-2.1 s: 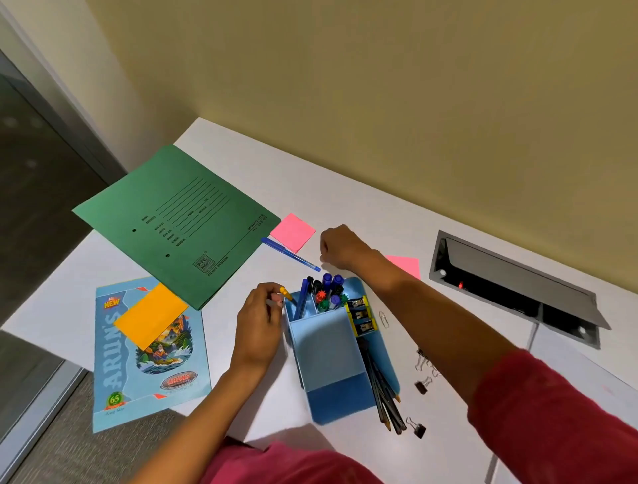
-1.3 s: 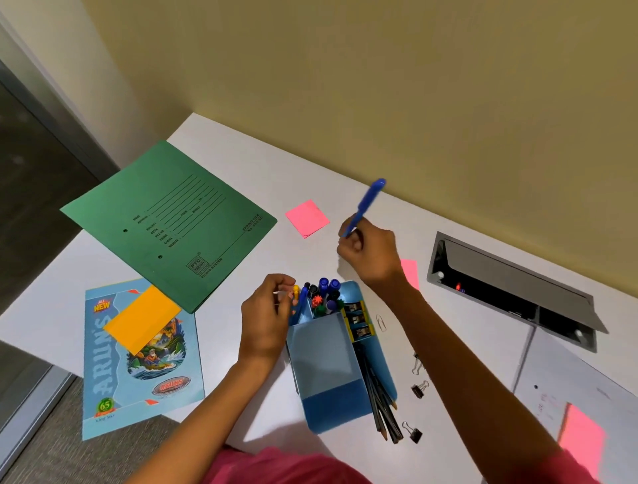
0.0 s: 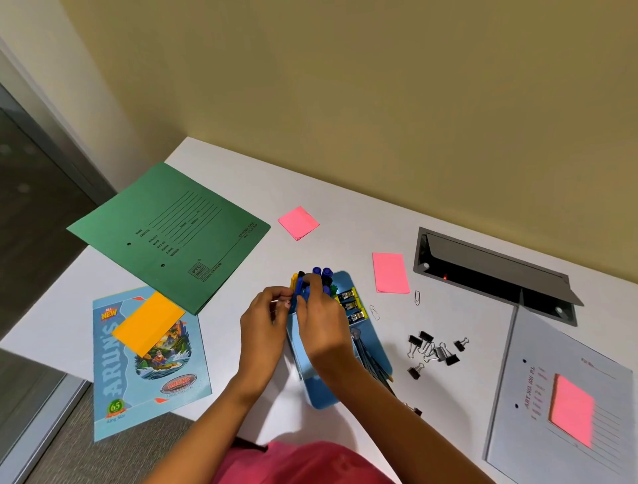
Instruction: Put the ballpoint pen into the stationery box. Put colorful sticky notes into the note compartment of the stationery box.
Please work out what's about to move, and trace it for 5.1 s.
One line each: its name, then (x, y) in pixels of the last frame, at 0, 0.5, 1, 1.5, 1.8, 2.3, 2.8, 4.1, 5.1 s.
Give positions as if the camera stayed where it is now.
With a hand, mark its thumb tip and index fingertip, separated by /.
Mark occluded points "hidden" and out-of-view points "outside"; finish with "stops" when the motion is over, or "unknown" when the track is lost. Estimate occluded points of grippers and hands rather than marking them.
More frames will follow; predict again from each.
blue ballpoint pen: (298, 290) (258, 307) stops
blue stationery box: (329, 339) (326, 339) (323, 336) (307, 314) stops
thick pink and orange sticky note pad: (572, 409) (572, 409) (572, 409) (572, 409) (572, 409) (577, 403) (576, 404) (354, 339) (357, 337)
left hand: (283, 300)/(291, 292) (295, 330)/(280, 340) (294, 344)/(289, 345) (296, 342)/(303, 344) (298, 340)/(311, 367) (342, 361)/(348, 379) (345, 376)/(353, 385) (331, 357)/(335, 364) (351, 335)/(347, 331)
right hand: (305, 291)/(308, 272) (384, 378)/(387, 363) (394, 334)/(381, 329) (433, 301)/(425, 293) (487, 355)/(479, 344) (536, 396)/(562, 408) (535, 432)/(546, 423) (365, 333)/(367, 322) (417, 286)/(408, 282)

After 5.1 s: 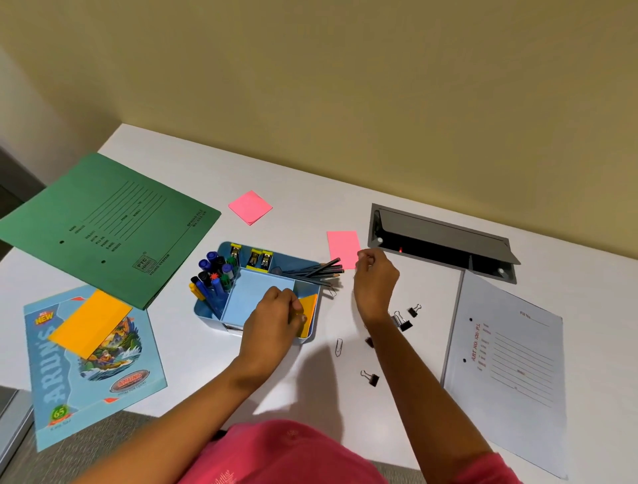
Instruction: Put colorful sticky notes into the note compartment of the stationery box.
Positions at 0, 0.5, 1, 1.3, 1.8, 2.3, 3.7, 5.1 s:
thick pink and orange sticky note pad: (308, 312) (312, 295) (313, 297) (313, 305) (299, 316) hidden (300, 293) hidden
rectangular pink sticky notes: (343, 248) (344, 245) (345, 251) (380, 242) (314, 305) (302, 315) (303, 312) hidden
square pink sticky notes: (250, 208) (250, 208) (250, 208) (250, 208) (250, 208) (250, 208) (254, 214) (294, 309)
left hand: (303, 311)/(298, 308) (317, 306)/(300, 312) (312, 307)/(306, 315) (299, 301)/(305, 296) (284, 306)/(290, 290) (286, 308)/(292, 288) (302, 298)/(304, 301) (208, 328)/(218, 313)
right hand: (367, 258)/(358, 256) (336, 257)/(364, 261) (363, 265)/(369, 258) (398, 261)/(403, 254) (327, 298)/(326, 284) (322, 279)/(317, 279) (266, 221)/(277, 206) (308, 297)/(303, 284)

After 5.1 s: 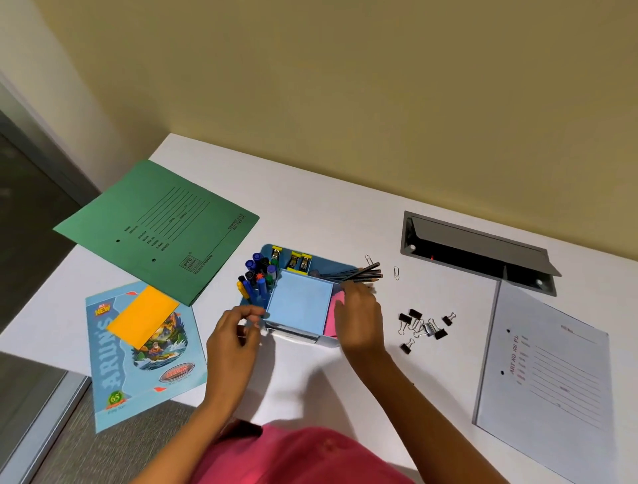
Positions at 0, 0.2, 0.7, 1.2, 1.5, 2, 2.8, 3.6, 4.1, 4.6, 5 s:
square pink sticky notes: (334, 311) (334, 317) (334, 320) (326, 322) (325, 323) (326, 324) hidden (347, 324) (356, 314) (349, 307) (338, 314)
orange sticky notes: (143, 317) (143, 317) (150, 311) (176, 331) (204, 329) (217, 334) (272, 299) (402, 308) (422, 329) (421, 326) (356, 321)
left hand: (253, 325)/(263, 312) (220, 315)/(224, 311) (143, 317)/(107, 311) (134, 329)/(125, 328) (197, 327)/(150, 328) (194, 332)/(182, 333) (244, 292)/(249, 295) (336, 317)/(335, 312) (349, 313)/(346, 308) (336, 309)/(342, 304) (324, 308)/(329, 303)
right hand: (347, 300)/(342, 287) (356, 300)/(346, 285) (359, 305)/(350, 296) (346, 305)/(337, 299) (342, 308)/(333, 302) (343, 310)/(334, 303) (302, 313)/(312, 295) (414, 316)/(417, 318) (430, 336)/(430, 342) (427, 328)/(430, 334) (362, 317)/(365, 310)

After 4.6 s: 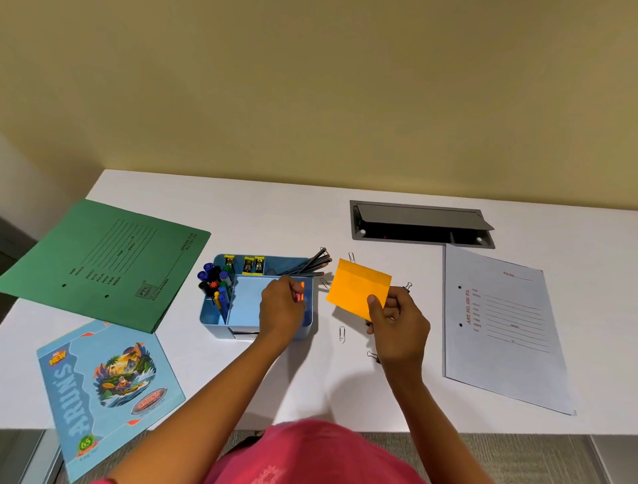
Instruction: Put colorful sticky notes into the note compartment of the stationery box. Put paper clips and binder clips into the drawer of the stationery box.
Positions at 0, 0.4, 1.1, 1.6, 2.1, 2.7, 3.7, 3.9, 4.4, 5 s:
blue stationery box: (254, 295) (254, 295) (254, 295) (259, 295) (265, 275) (266, 274) (265, 265) stops
square pink sticky notes: (300, 291) (292, 300) (302, 265) stops
orange sticky notes: (359, 289) (309, 302) (312, 261) stops
silver paper clip: (342, 334) (342, 334) (342, 334) (342, 334) (342, 334) (342, 334) (339, 332) (338, 332) (317, 316) (281, 326)
left hand: (296, 300)/(300, 294) (285, 302)/(288, 296) (263, 304)/(272, 311) (236, 316)/(247, 331) (252, 298)/(258, 307) (253, 296)/(253, 306) (256, 306)/(259, 320) (259, 333)/(265, 335) (250, 333)/(250, 347) (253, 334)/(252, 346)
right hand: (373, 294)/(376, 298) (318, 300)/(320, 294) (321, 297)/(318, 299) (321, 315)/(312, 316) (310, 308)/(308, 309) (278, 341)/(271, 308) (321, 329)/(318, 329) (341, 329)/(347, 335) (324, 320)/(324, 322) (321, 306)/(317, 308)

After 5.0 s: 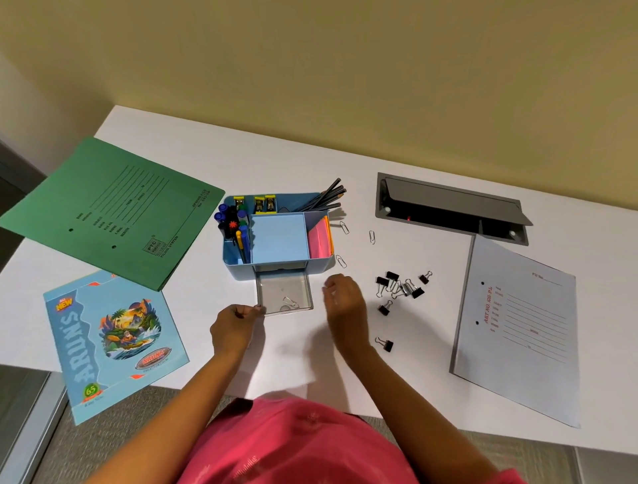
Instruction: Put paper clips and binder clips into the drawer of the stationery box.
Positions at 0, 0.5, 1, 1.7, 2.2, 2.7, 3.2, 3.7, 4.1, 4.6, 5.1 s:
silver paper clip: (397, 288) (397, 288) (396, 287) (282, 303) (273, 296) stops
silver paper clip: (340, 261) (340, 261) (340, 261) (340, 261) (340, 261) (338, 265) (294, 290) (296, 296) (296, 296) (296, 296) hidden
silver paper clip: (372, 237) (372, 237) (372, 237) (372, 237) (372, 237) (372, 237) (372, 237) (370, 233) (372, 235) (366, 245) (295, 292)
black binder clip: (382, 284) (360, 288) (349, 295) stops
right hand: (335, 287)/(330, 289) (372, 306)/(363, 285) (391, 286)/(400, 293) (286, 293)/(292, 299) (346, 258)/(349, 254) (344, 266)/(341, 274) (302, 287)/(301, 283) (373, 231)/(379, 233) (379, 234)/(384, 238) (369, 255)/(370, 253) (305, 290)/(301, 289)

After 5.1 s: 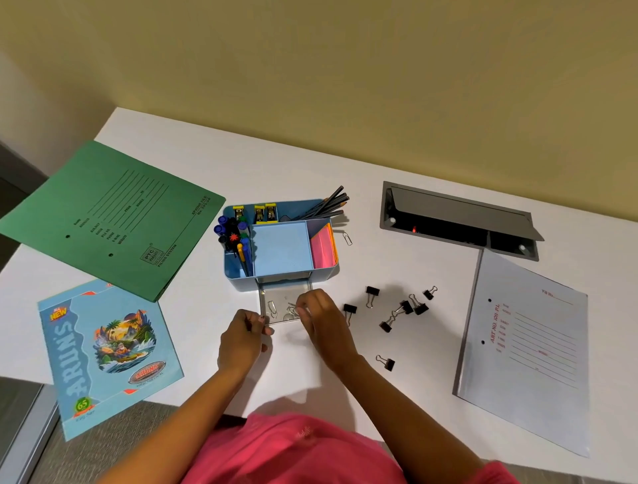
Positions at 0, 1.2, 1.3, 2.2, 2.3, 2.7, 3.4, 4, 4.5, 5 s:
clear plastic drawer: (284, 302) (288, 302) (289, 302) (287, 302) (285, 302) (283, 302) (285, 291) (283, 284) (283, 284) hidden
silver paper clip: (348, 239) (348, 239) (348, 239) (330, 285) (302, 303) hidden hidden hidden hidden hidden
left hand: (260, 316)/(263, 322) (260, 317)/(264, 324) (259, 317)/(263, 324) (259, 317)/(263, 324) (259, 318)/(263, 324) (260, 316)/(263, 325) (254, 299)/(273, 304) (272, 310)/(274, 295) (267, 313)/(273, 305) (251, 294)/(267, 302)
right hand: (304, 306)/(300, 305) (367, 269)/(366, 246) (354, 263)/(355, 233) (336, 285)/(332, 285) (313, 300)/(306, 298) (304, 313)/(292, 310) (320, 326)/(301, 303) (300, 303)/(291, 288) (285, 296)/(280, 283) (283, 318)/(281, 298)

